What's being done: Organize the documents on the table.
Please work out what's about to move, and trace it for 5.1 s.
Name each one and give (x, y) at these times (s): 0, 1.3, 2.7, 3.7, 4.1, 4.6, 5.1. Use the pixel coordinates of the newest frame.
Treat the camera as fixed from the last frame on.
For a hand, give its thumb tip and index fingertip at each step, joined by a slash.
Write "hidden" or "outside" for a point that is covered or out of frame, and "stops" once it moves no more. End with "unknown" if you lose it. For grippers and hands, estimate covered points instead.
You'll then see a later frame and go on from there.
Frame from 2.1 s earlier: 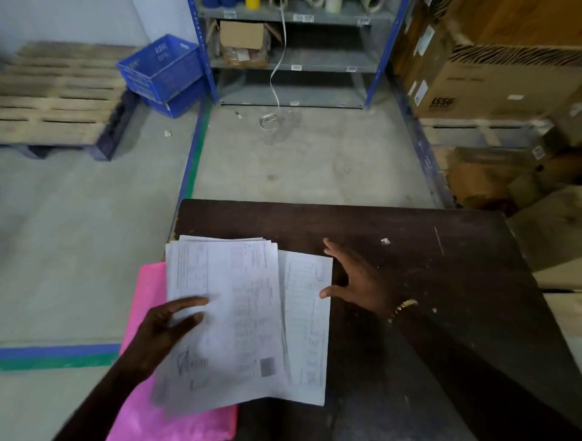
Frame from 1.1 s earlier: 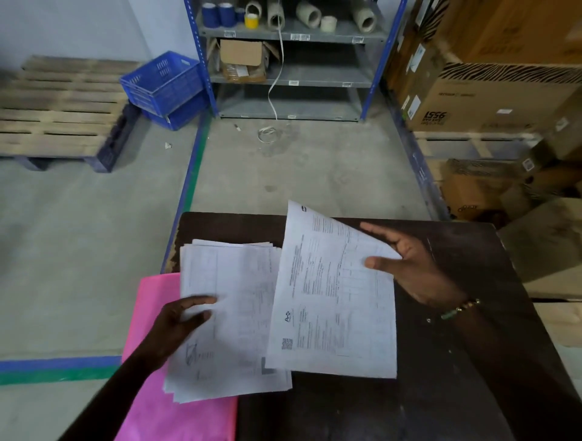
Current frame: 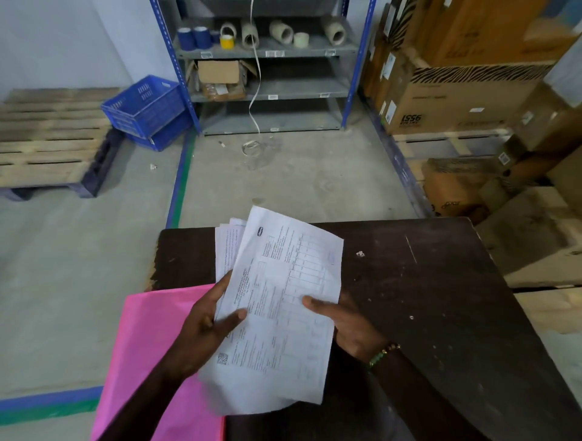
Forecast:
stack of printed documents: (250, 332) (311, 251) (307, 263) (310, 253) (320, 268) (319, 270) (318, 264)
left hand: (246, 311)/(241, 271) (277, 286)/(283, 267) (291, 304)/(293, 273) (292, 280)/(295, 265) (300, 296)/(301, 282) (297, 300)/(300, 287) (289, 291)/(297, 281)
right hand: (303, 305)/(299, 288) (347, 264)/(345, 253) (348, 293)/(335, 277) (350, 286)/(340, 274) (340, 296)/(335, 283) stops

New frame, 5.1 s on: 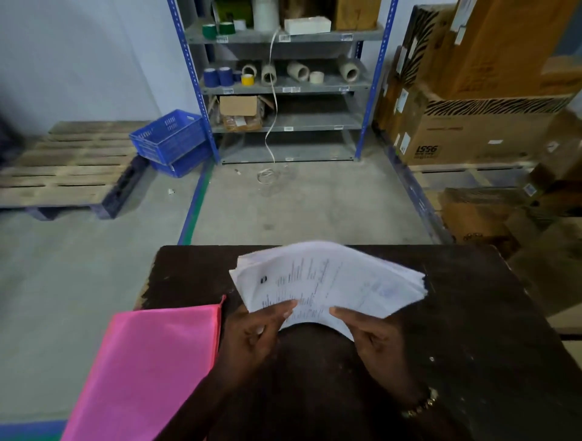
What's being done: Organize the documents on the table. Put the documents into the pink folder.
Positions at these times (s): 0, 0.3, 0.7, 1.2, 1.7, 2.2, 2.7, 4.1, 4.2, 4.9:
stack of printed documents: (318, 286) (309, 273) (309, 272) (320, 225) (322, 264) (357, 313) (361, 331) (320, 379) (320, 390) (362, 417)
pink zip folder: (150, 373) (150, 373) (150, 373) (150, 373) (150, 373) (132, 417) (133, 417) (206, 411) (202, 417) (198, 423)
left hand: (283, 316)/(292, 303) (287, 314)/(289, 301) (287, 296)/(291, 279) (270, 214)/(272, 182) (223, 284)/(225, 237) (216, 397)/(185, 391) (191, 401)/(191, 407) (200, 355)/(204, 349) (201, 356)/(205, 351) (223, 390)/(231, 382)
right hand: (344, 321)/(335, 308) (333, 315)/(325, 300) (338, 297)/(330, 280) (374, 218)/(368, 183) (382, 282)/(371, 243) (414, 328)/(401, 285) (420, 349)/(407, 304) (376, 388)/(360, 367) (378, 398)/(358, 379) (416, 419)/(403, 383)

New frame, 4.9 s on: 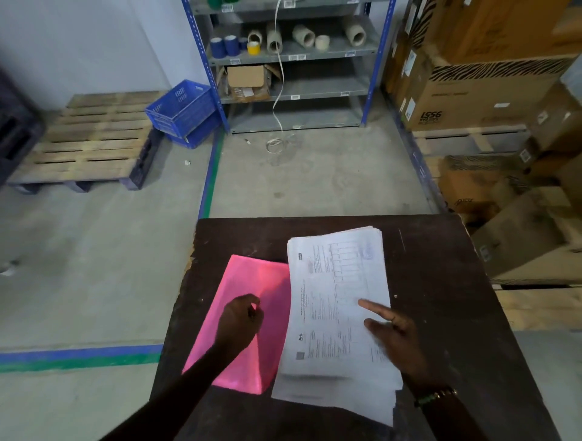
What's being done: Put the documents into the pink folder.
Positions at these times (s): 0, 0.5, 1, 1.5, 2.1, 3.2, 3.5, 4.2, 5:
stack of printed documents: (336, 320) (327, 270) (328, 233) (336, 240) (348, 239) (345, 250) (344, 255) (360, 266) (378, 293)
pink zip folder: (244, 326) (253, 307) (253, 307) (253, 307) (253, 307) (253, 307) (253, 307) (253, 307) (234, 322)
left hand: (256, 310)/(260, 306) (299, 268)/(287, 239) (307, 255)/(315, 252) (312, 264)/(320, 254) (315, 262)/(321, 247) (324, 264)/(331, 253) (323, 266)/(329, 260) (298, 290)/(297, 277) (275, 326)/(273, 326)
right hand: (367, 321)/(361, 302) (355, 274)/(349, 259) (355, 262)/(348, 253) (356, 269)/(349, 256) (372, 258)/(366, 250) (363, 270)/(359, 261) (362, 272)/(357, 263) (381, 293)/(370, 274) (396, 328)/(389, 312)

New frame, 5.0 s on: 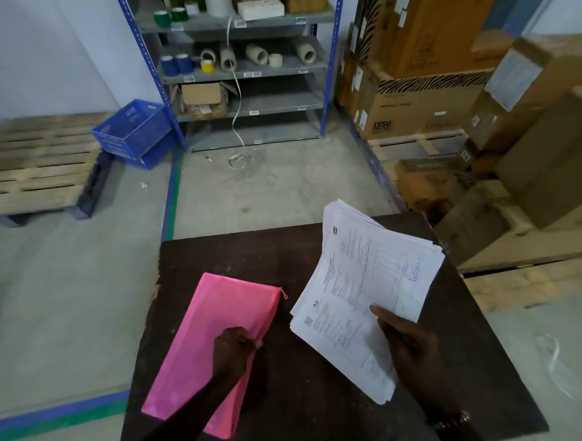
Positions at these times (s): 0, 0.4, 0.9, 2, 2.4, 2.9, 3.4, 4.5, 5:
stack of printed documents: (362, 296) (336, 316) (302, 336) (295, 370) (287, 362) (285, 345) (277, 356) (278, 295) (270, 315)
pink zip folder: (214, 350) (218, 344) (226, 336) (222, 364) (227, 359) (222, 341) (229, 340) (281, 325) (266, 323)
left hand: (258, 346)/(257, 347) (241, 326)/(245, 325) (234, 310)/(233, 291) (228, 318)/(234, 331) (243, 327)/(246, 335) (229, 361)/(232, 358) (244, 358)/(247, 355) (263, 341)/(268, 333) (247, 332)/(250, 313)
right hand: (384, 329)/(375, 313) (354, 344)/(346, 328) (322, 351)/(312, 336) (323, 367)/(311, 367) (310, 362)/(299, 355) (306, 360)/(297, 351) (284, 367)/(276, 355) (253, 325)/(252, 302) (299, 274)/(325, 259)

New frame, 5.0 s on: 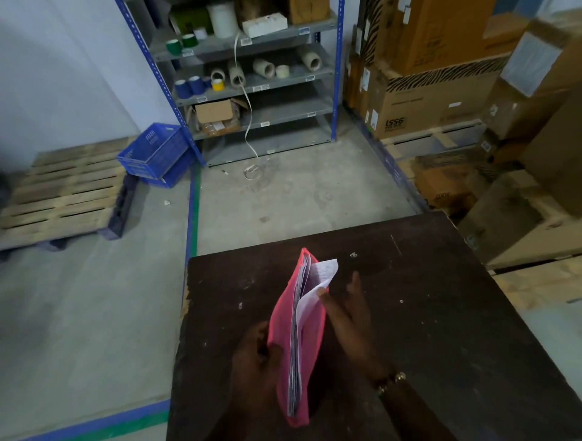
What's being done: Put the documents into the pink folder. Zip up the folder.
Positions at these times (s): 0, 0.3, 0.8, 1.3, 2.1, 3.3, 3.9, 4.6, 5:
stack of printed documents: (298, 327) (300, 330) (306, 330) (307, 329) (296, 328) (318, 305) hidden hidden hidden
pink zip folder: (296, 338) (299, 338) (298, 339) (299, 340) (298, 337) (312, 323) (322, 332) (327, 339) (329, 339)
left hand: (277, 345)/(279, 327) (280, 332)/(288, 311) (288, 322)/(270, 284) (293, 314)/(277, 274) (281, 320)/(287, 293) (301, 310)/(298, 278) (307, 271)/(309, 265) (322, 278)/(326, 259) (328, 274)/(327, 257)
right hand: (324, 287)/(347, 269) (300, 295)/(323, 281) (307, 278)/(322, 257) (313, 267)/(320, 258) (307, 270)/(310, 261) (291, 252)/(298, 223) (317, 266)/(310, 268) (336, 266)/(330, 263) (342, 267)/(334, 268)

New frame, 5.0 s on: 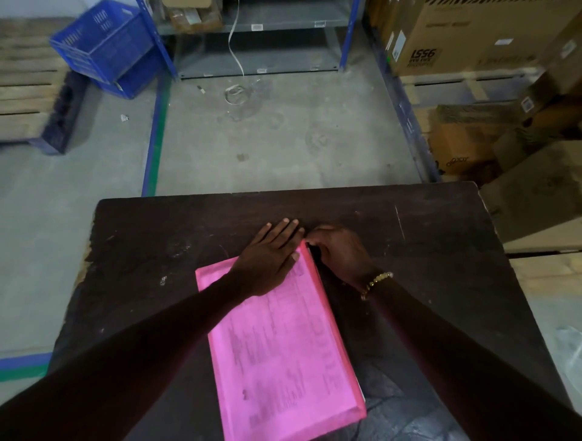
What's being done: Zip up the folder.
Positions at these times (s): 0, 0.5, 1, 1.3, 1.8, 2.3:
pink zip folder: (280, 346) (278, 349) (278, 347) (277, 350) (281, 353) (268, 334)
left hand: (296, 251)/(300, 226) (296, 252)/(300, 226) (296, 253)/(300, 228) (296, 253)/(301, 227) (293, 275)/(287, 242) (267, 369)/(254, 315)
right hand: (318, 245)/(306, 245) (339, 286)/(323, 279) (375, 381)/(354, 366) (386, 408)/(366, 391) (337, 411)/(353, 347) (264, 435)/(304, 366)

